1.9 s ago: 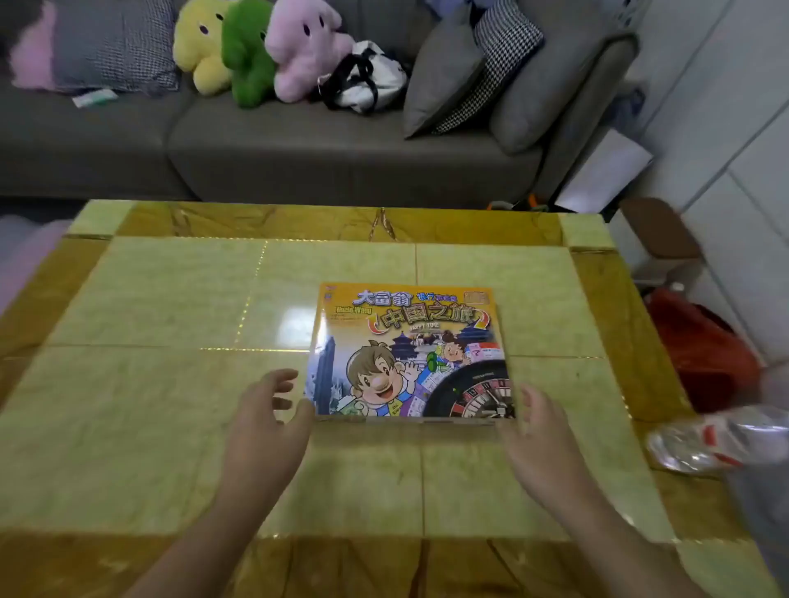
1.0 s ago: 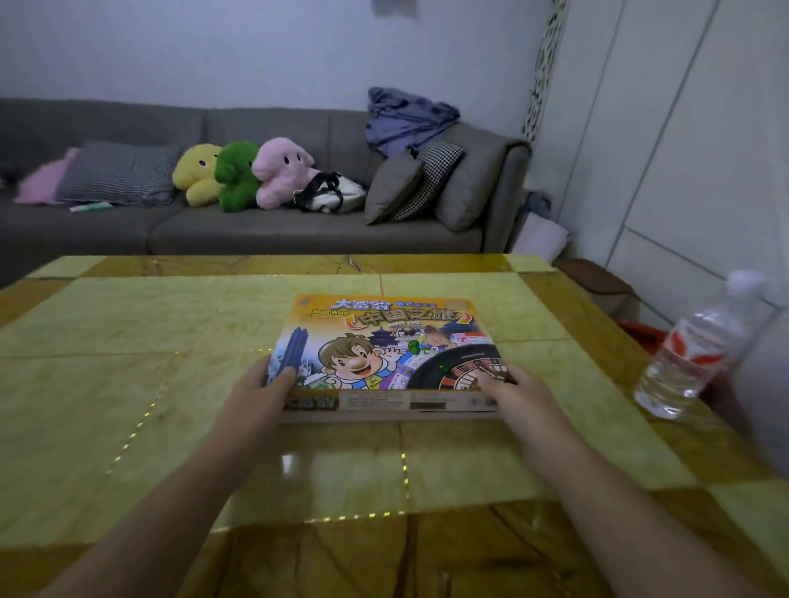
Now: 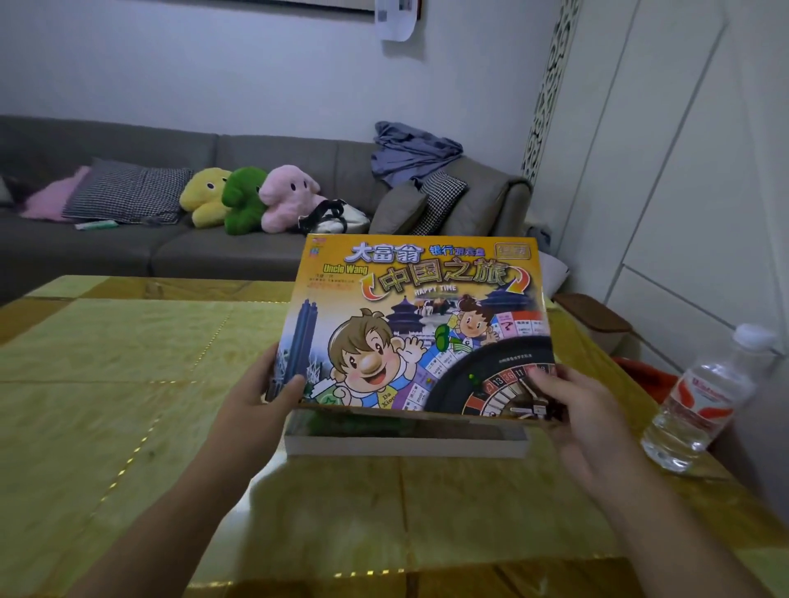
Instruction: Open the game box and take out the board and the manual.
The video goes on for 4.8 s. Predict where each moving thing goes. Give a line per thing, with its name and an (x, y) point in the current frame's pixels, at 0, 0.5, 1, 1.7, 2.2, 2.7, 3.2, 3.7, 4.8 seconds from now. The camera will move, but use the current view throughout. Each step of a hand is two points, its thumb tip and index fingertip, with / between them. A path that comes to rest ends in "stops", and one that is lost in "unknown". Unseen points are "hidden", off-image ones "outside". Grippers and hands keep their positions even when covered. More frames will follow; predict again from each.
orange illustrated game box lid: (413, 323) (404, 308) (491, 318) (528, 319) (519, 315) stops
white game box base tray: (406, 434) (406, 434) (406, 434) (406, 434) (406, 434) (406, 434) (406, 434) (418, 392) (488, 451)
colorful folding paper game board: hidden (370, 393) (370, 393) (370, 393) (378, 362) (384, 365) (384, 376) (339, 387) (345, 388)
left hand: (298, 378)/(292, 340) (240, 312)/(313, 329) (400, 371)/(399, 340) (371, 412)/(390, 389) (340, 410)/(350, 384) (353, 400)/(358, 390) (345, 392)/(354, 392) (299, 398)/(304, 392) (314, 386)/(325, 382)
right hand: (527, 376)/(520, 366) (497, 385)/(509, 385) (499, 439)/(476, 420) (559, 367)/(557, 370) (466, 391)/(459, 377) (430, 373)/(429, 387) (435, 391)/(426, 387) (528, 435)/(526, 449) (351, 464)/(394, 373)

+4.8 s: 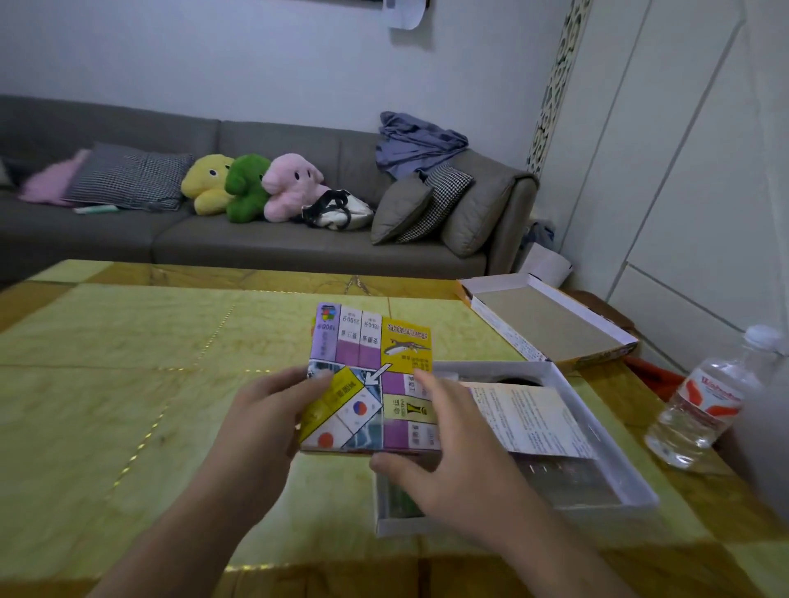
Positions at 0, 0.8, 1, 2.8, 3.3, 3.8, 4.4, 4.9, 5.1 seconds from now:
white game box base tray: (508, 441) (508, 441) (506, 451) (250, 486) stops
colorful folding paper game board: (370, 379) (331, 370) (332, 372) (358, 375) (374, 393) (328, 407) (265, 373) (201, 376) (187, 377)
left hand: (331, 377)/(341, 373) (269, 374)/(286, 382) (277, 380)/(293, 376) (163, 362)/(140, 335) (192, 381)/(183, 367) (95, 300)/(94, 277) (184, 382)/(180, 338) (226, 502)/(234, 431) (230, 537)/(237, 455)
right hand: (370, 454)/(410, 365) (404, 454)/(413, 396) (400, 524)/(398, 460) (558, 373)/(554, 383) (573, 353)/(566, 362) (575, 286)/(573, 295) (440, 259)/(437, 262) (366, 250)/(363, 257) (358, 228)/(360, 233)

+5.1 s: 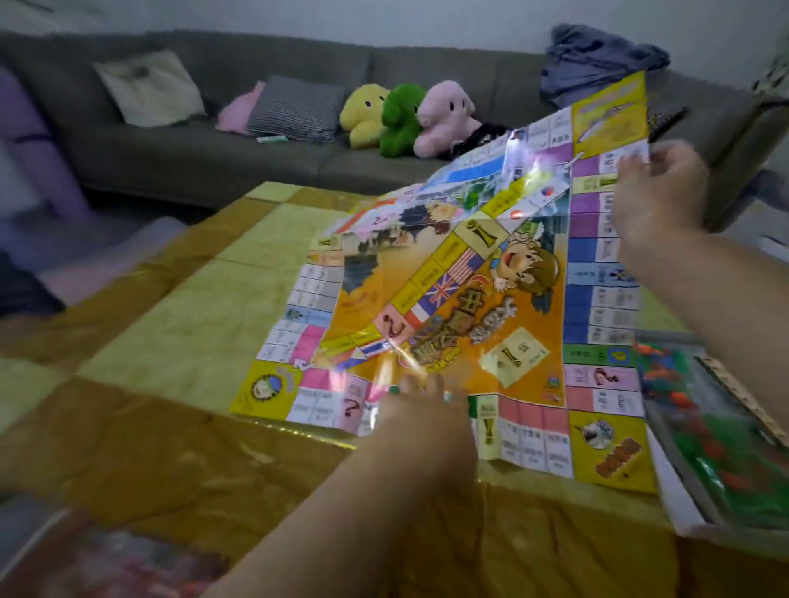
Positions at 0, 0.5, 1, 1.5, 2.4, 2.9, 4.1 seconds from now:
colorful folding paper game board: (456, 296) (432, 322) (418, 335) (413, 332) (397, 332) (352, 330) (377, 323)
left hand: (468, 452)/(460, 379) (486, 457)/(475, 381) (477, 482)/(477, 387) (474, 461)/(465, 385) (461, 401)/(418, 359) (380, 389)/(375, 330) (392, 355)/(385, 334)
right hand: (635, 150)/(628, 158) (525, 298)/(527, 235) (482, 387)/(498, 330) (477, 399)/(489, 351) (443, 439)/(439, 411) (485, 375)/(480, 333) (453, 497)/(452, 428)

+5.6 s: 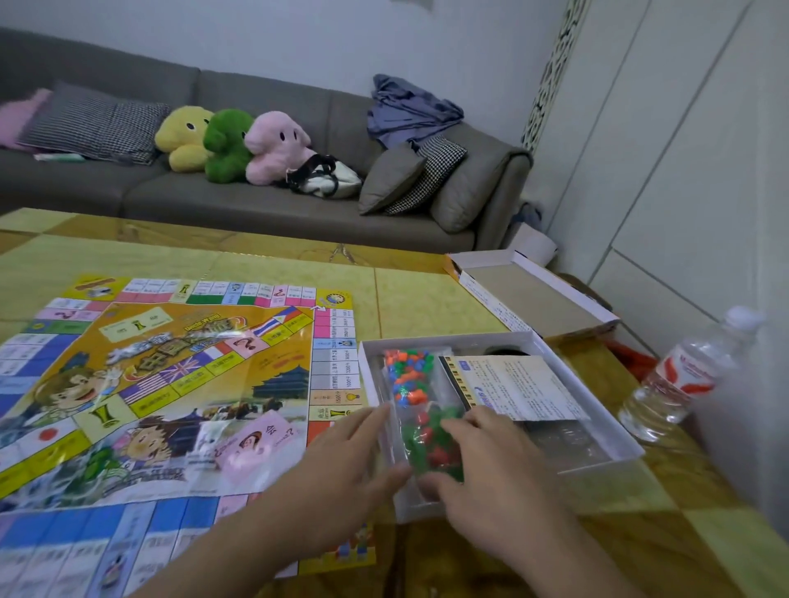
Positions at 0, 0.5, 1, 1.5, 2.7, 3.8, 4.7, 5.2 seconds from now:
bag of green and red pieces: (434, 441) (423, 410) (303, 374) (287, 362) (309, 368) stops
bag of blue, orange and green pieces: (409, 376) (409, 376) (409, 376) (407, 376) (266, 362) (232, 380) (208, 367) (208, 367)
folded paper instruction manual: (512, 387) (512, 387) (512, 387) (512, 387) (512, 387) (499, 391) (410, 391) (294, 393)
left hand: (414, 460)/(393, 391) (404, 402)/(412, 398) (278, 361)/(287, 358) (265, 395)/(268, 398) (286, 363)/(291, 362) (226, 348)/(193, 362) (313, 334)/(332, 371) (278, 389)/(276, 384)
right hand: (409, 470)/(433, 419) (445, 413)/(451, 426) (406, 408)/(391, 391) (409, 392)/(416, 377) (333, 402)/(324, 360) (508, 413)/(483, 364) (442, 340)/(430, 355) (392, 490)/(396, 446)

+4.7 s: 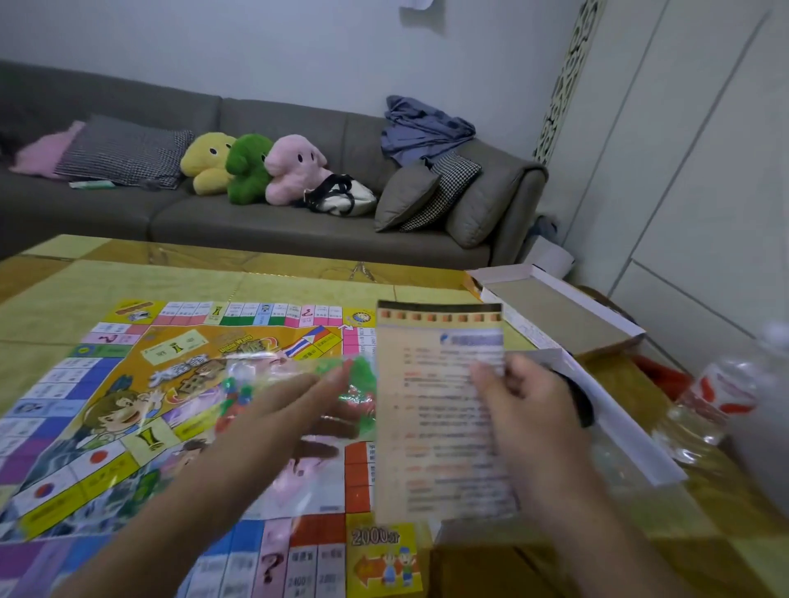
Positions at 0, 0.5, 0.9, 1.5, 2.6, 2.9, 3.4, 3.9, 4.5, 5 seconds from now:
orange illustrated game box lid: (552, 312) (552, 312) (552, 312) (552, 312) (539, 307) (524, 309) stops
white game box base tray: (577, 432) (537, 435) (534, 471) (586, 474) (613, 446) stops
folded paper instruction manual: (441, 413) (337, 420) (358, 437) (318, 469) (459, 417) (468, 413) (459, 368) (347, 397) (387, 384) (393, 401)
left hand: (352, 360)/(367, 395) (314, 412)/(310, 407) (336, 425)/(334, 416) (323, 438)/(314, 442) (437, 403)/(447, 394) (445, 395)/(454, 384) (434, 355)/(438, 363) (346, 346)/(376, 369) (374, 386)/(380, 393) (285, 364)/(293, 387)
right hand: (476, 363)/(464, 378) (427, 515)/(430, 470) (487, 571)/(476, 529) outside (520, 340)/(516, 344) (492, 344)/(496, 360) (509, 344)/(506, 338) (322, 447)/(366, 352) (370, 414)/(375, 396) (477, 383)/(495, 378)

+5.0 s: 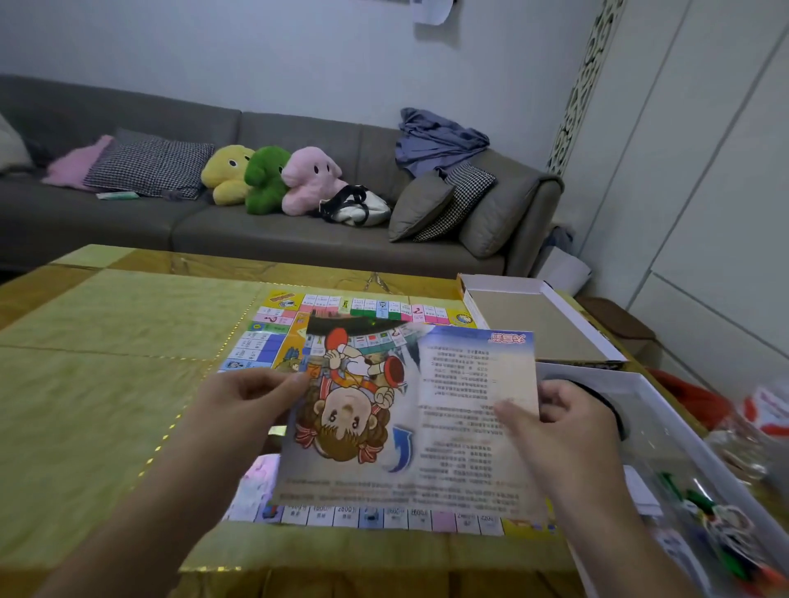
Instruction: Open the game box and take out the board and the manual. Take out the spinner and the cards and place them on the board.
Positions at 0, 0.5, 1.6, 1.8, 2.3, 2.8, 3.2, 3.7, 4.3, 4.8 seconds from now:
folded paper instruction manual: (413, 419) (401, 420) (294, 369) (374, 350) (454, 375) (219, 440) (133, 481) (37, 441) (133, 395) (133, 395)
left hand: (304, 377)/(312, 401) (298, 374)/(307, 389) (162, 264)/(203, 294) (356, 311)/(369, 343) (328, 345)/(335, 360) (143, 384)/(104, 341) (252, 487)/(227, 414) (195, 429)/(179, 393) (269, 428)/(270, 394) (419, 494)/(403, 440)
right hand: (495, 400)/(514, 395) (498, 394)/(513, 400) (540, 369)/(518, 357) (345, 462)/(369, 347) (511, 381)/(499, 359) (419, 438)/(428, 411) (339, 534)/(327, 484) (341, 566)/(337, 491) (348, 564)/(342, 478) (583, 432)/(570, 432)

